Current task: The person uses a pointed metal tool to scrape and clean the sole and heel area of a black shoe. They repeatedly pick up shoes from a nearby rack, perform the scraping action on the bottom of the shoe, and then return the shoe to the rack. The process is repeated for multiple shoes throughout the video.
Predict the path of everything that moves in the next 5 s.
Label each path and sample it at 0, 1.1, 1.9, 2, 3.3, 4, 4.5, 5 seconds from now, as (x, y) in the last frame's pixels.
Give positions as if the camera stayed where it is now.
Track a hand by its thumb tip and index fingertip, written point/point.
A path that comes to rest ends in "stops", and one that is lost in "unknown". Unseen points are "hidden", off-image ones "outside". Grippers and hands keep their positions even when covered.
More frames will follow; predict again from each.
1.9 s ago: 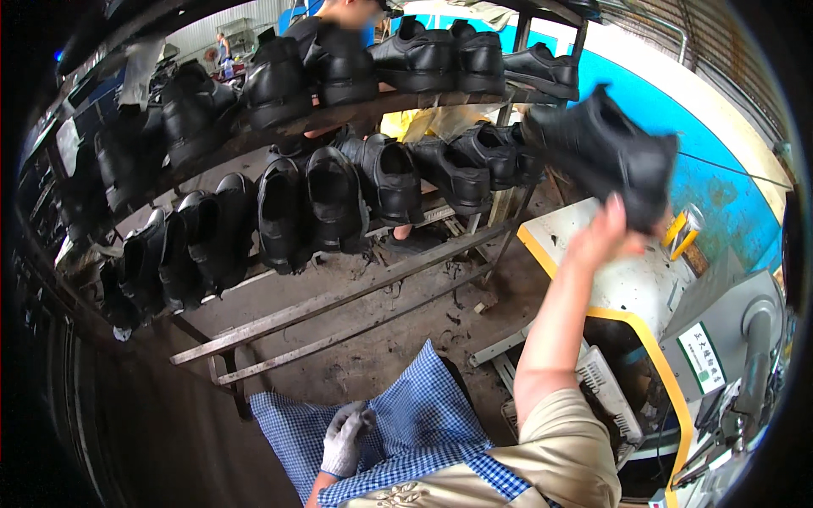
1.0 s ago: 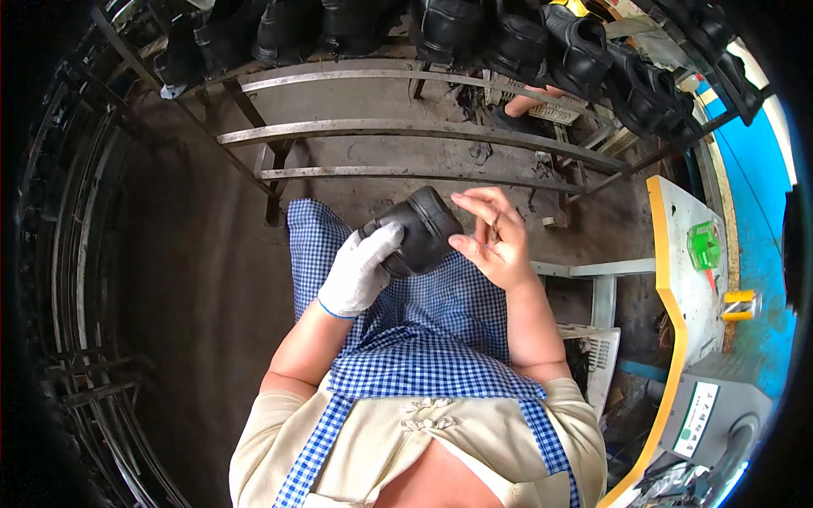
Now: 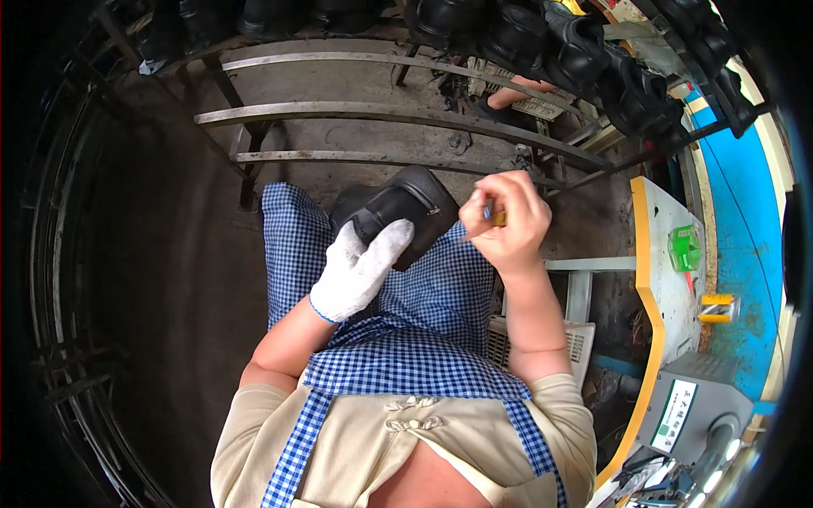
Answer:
black leather shoe: (400, 216) (342, 175) (331, 175) (328, 175) (363, 192) (358, 197) (384, 190) (401, 197)
pointed metal scraper with yellow handle: (490, 212) (402, 186) (384, 180) (381, 181) (413, 190) (465, 192) (497, 195) (447, 204)
left hand: (402, 228)/(412, 206) (383, 194)/(377, 174) (375, 193)/(375, 181) (374, 192)/(374, 180) (395, 219)/(388, 193) (396, 230)/(390, 204) (420, 235)/(423, 203) (399, 216)/(405, 203)
right hand: (476, 192)/(482, 189) (414, 228)/(406, 192) (392, 231)/(387, 189) (391, 230)/(387, 188) (410, 185)/(420, 169) (400, 232)/(408, 226) (464, 210)/(463, 182) (475, 237)/(458, 210)

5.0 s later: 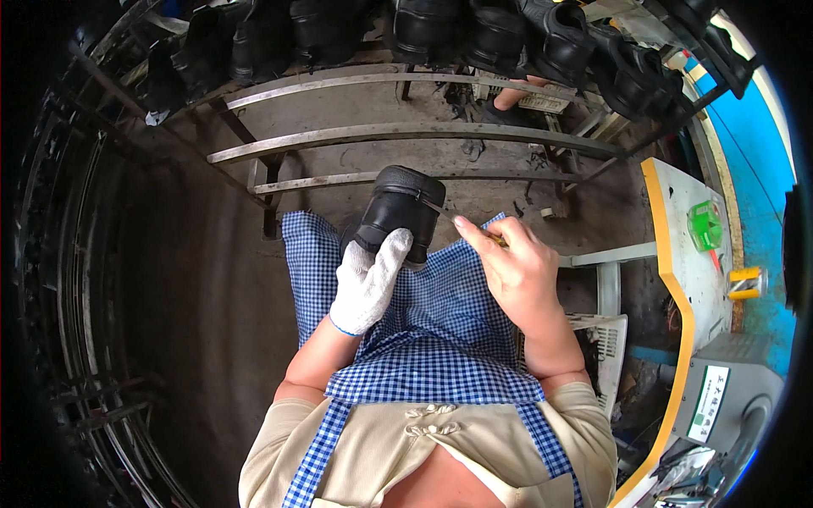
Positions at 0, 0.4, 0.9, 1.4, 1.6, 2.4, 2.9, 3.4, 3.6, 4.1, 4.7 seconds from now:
black leather shoe: (399, 216) (406, 225) (380, 218) (381, 243) (376, 264) (688, 163) (711, 33) (702, 32) stops
black leather shoe: hidden hidden hidden hidden hidden outside outside outside (698, 4) (550, 195) (410, 275)
pointed metal scraper with yellow handle: (450, 216) (447, 230) (445, 243) (444, 253) (460, 216) (663, 101) (730, 64) hidden hidden hidden hidden
left hand: (403, 234)/(410, 219) (412, 250)/(417, 236) (437, 317)/(442, 292) (355, 229)/(325, 181) (386, 259)/(360, 197) (390, 214)/(413, 171) (366, 266)/(368, 252) (376, 264)/(375, 250) (381, 267)/(381, 253) (402, 248)/(379, 195) (356, 239)/(396, 240)
right hand: (482, 245)/(459, 221) (458, 222)/(452, 190) (453, 252)/(434, 244) (449, 254)/(429, 254) (461, 236)/(450, 221) (654, 267)/(683, 245) (707, 42)/(720, 59) (653, 5)/(693, 28) (689, 20)/(715, 42) (581, 252)/(609, 179) (432, 286)/(420, 221)

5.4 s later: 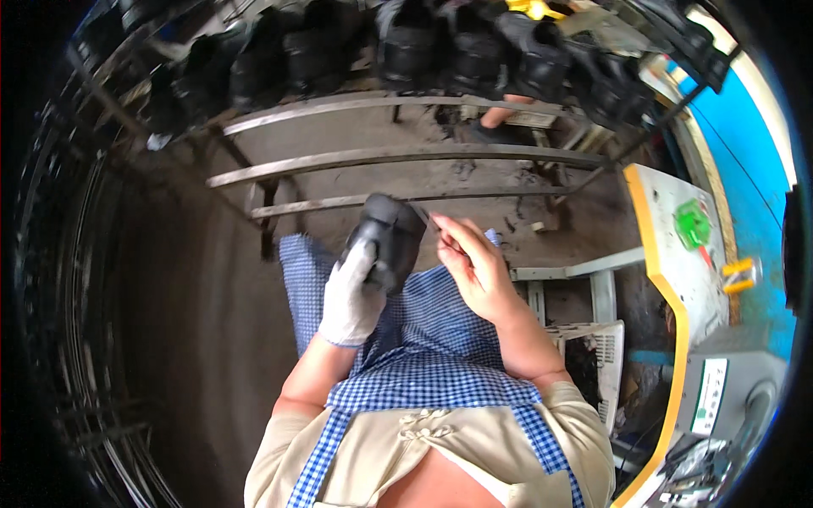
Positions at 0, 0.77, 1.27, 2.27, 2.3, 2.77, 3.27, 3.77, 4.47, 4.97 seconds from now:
black leather shoe: (385, 241) (340, 233) (333, 232) (368, 236) (369, 236) (389, 246) (380, 251) (382, 239) (393, 242) (367, 294)
pointed metal scraper with yellow handle: (434, 226) (401, 235) (394, 235) (408, 268) (409, 268) (432, 271) (427, 290) (440, 311) (441, 283) (442, 256)
left hand: (361, 244)/(382, 230) (373, 250)/(367, 230) (368, 249)/(359, 228) (389, 253)/(395, 236) (390, 254)/(396, 236) (390, 251)/(400, 240) (414, 272)/(421, 263) (360, 240)/(373, 231) (343, 264)/(308, 215) (381, 282)/(360, 219)
right hand: (437, 252)/(434, 225) (422, 273)/(408, 243) (415, 273)/(401, 241) (436, 245)/(417, 228) (436, 246)/(418, 229) (440, 249)/(432, 232) (450, 268)/(450, 257) (456, 302)/(455, 287) (442, 279)/(410, 269) (421, 262)/(408, 233)

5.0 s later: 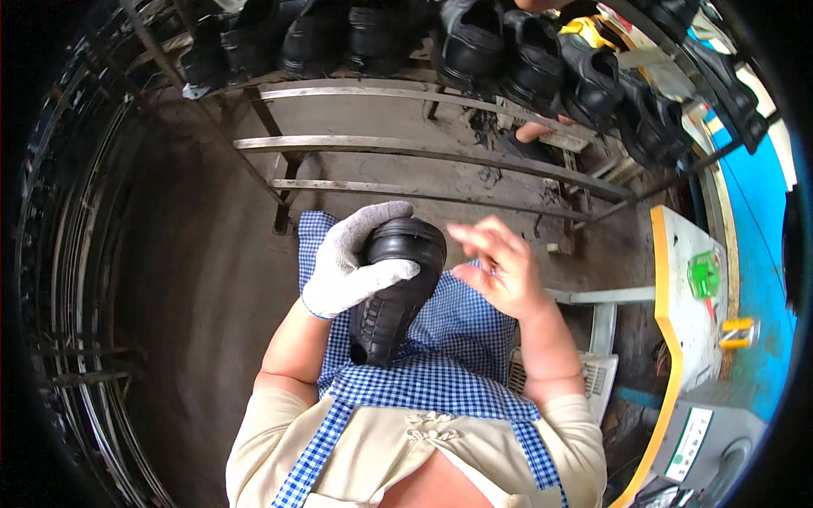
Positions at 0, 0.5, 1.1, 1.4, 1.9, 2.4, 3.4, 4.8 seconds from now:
black leather shoe: (396, 287) (409, 302) (416, 317) (429, 300) (486, 224) (460, 220) (444, 256) hidden
pointed metal scraper with yellow handle: (476, 263) (447, 272) (464, 303) (479, 283) hidden hidden (500, 198) (499, 187)
left hand: (412, 278)/(401, 209) (431, 292)/(423, 230) (466, 306)/(474, 276) (474, 289)/(482, 269) (507, 193)/(507, 161) (492, 195)/(489, 153) (471, 232)/(474, 187) unknown
right hand: (454, 265)/(449, 234) (466, 281)/(443, 258) (487, 301)/(488, 284) (498, 285)/(500, 272) (555, 208)/(561, 205) (528, 182)/(524, 166) (500, 211)/(505, 198) (537, 209)/(521, 187)

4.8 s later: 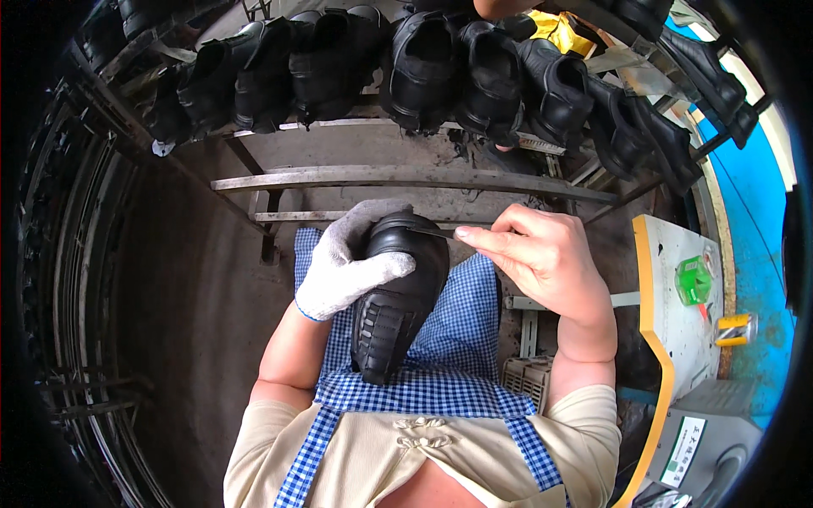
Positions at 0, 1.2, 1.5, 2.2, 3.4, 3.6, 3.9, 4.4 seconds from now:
black leather shoe: hidden (384, 286) (396, 308) (390, 310) (394, 307) (403, 315) (414, 326) (421, 326)
pointed metal scraper with yellow handle: (445, 234) (443, 243) (442, 249) (444, 254) (459, 253) (440, 290) (447, 302) (454, 299)
right hand: (489, 250)/(466, 233) (480, 260)/(462, 241) (485, 268)/(468, 252) (486, 271)/(466, 256) (465, 265)/(459, 230) (470, 277)/(452, 260) (481, 297)/(483, 281) (482, 294)/(482, 281)

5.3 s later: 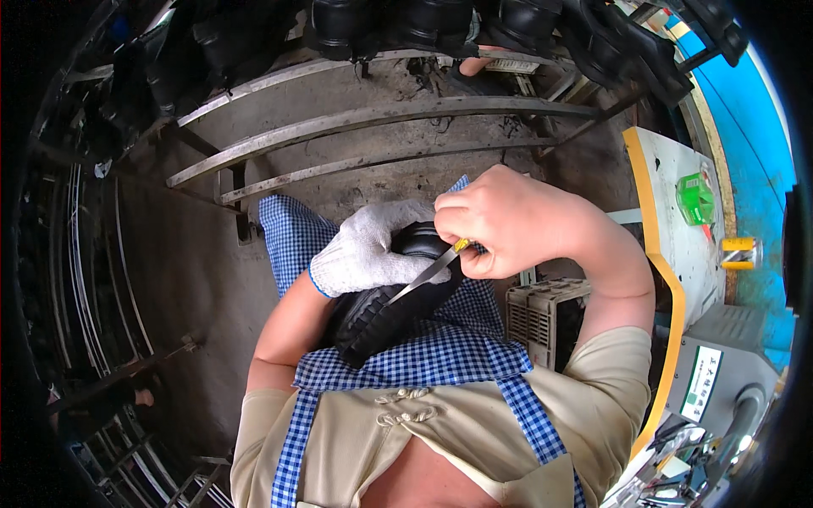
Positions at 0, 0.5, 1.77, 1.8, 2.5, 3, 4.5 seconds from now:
black leather shoe: (396, 295) (402, 293) (372, 179) (375, 175) hidden hidden hidden
pointed metal scraper with yellow handle: (437, 265) (444, 247) (515, 174) (516, 178) hidden hidden hidden
left hand: (438, 273)/(440, 225) (441, 276)/(437, 224) (234, 175)/(248, 147) (236, 175)/(249, 149) (332, 227)/(343, 210) (322, 238)/(329, 224) (363, 215)/(390, 210)
right hand: (470, 250)/(467, 236) (469, 246)/(466, 229) (472, 226)/(465, 183) (472, 225)/(466, 184) (703, 59)/(730, 81) outside (413, 245)/(402, 185)

